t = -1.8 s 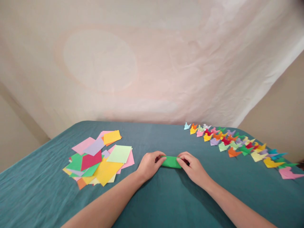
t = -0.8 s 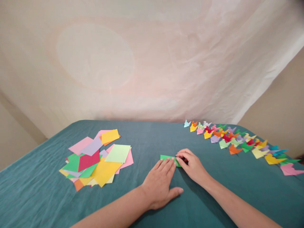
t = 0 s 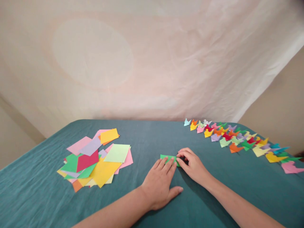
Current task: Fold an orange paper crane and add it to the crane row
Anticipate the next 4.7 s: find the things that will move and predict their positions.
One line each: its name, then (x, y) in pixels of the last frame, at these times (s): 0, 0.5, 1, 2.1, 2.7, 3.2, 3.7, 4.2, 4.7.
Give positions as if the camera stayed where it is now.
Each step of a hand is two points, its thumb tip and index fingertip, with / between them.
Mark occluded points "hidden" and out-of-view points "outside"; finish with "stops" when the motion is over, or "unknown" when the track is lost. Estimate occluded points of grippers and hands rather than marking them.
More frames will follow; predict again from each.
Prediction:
right hand: (180, 159)/(177, 159) (180, 159)/(178, 159) (180, 160)/(180, 158) (179, 161)/(176, 157) (179, 161)/(177, 159) (180, 161)/(176, 158) (177, 168)/(168, 165) (178, 172)/(169, 165) (184, 169)/(179, 171)

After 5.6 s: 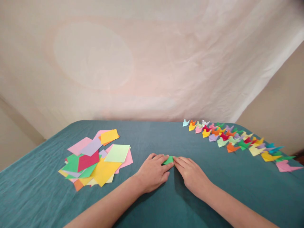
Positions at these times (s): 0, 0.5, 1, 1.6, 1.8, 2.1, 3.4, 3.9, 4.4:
green origami paper: (168, 160) (168, 161) (168, 160) (169, 160) (169, 160) (169, 158) (169, 153) stops
left hand: (170, 173)/(175, 165) (161, 170)/(163, 166) unknown
right hand: (181, 167)/(172, 162) (182, 166)/(174, 163) (178, 164)/(175, 164) (173, 164)/(173, 159) (173, 160)/(173, 159) (172, 157)/(172, 160) (175, 155)/(172, 156) (175, 155)/(174, 150) (173, 158)/(171, 149)

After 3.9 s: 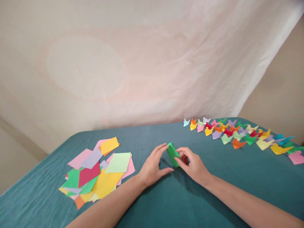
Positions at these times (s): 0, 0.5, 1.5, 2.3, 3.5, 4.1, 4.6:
green origami paper: (173, 155) (173, 157) (173, 156) (172, 159) (171, 157) (173, 164) (172, 162)
left hand: (172, 169)/(169, 147) (171, 168)/(169, 147) (167, 163)/(172, 162) (163, 164)/(168, 164) (166, 160)/(168, 150) (167, 172)/(173, 156) (170, 170)/(171, 154)
right hand: (178, 159)/(176, 153) (177, 162)/(174, 152) (173, 169)/(169, 156) (183, 163)/(174, 160) (178, 155)/(183, 163) (178, 175)/(176, 165) (177, 173)/(175, 166)

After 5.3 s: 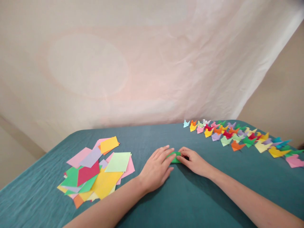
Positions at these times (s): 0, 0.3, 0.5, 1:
left hand: (173, 169)/(177, 157) (182, 188)/(180, 162) (182, 188)/(179, 163) (181, 186)/(179, 163)
right hand: (178, 157)/(182, 163) (178, 156)/(183, 162) (179, 157)/(180, 158) (178, 157)/(175, 155)

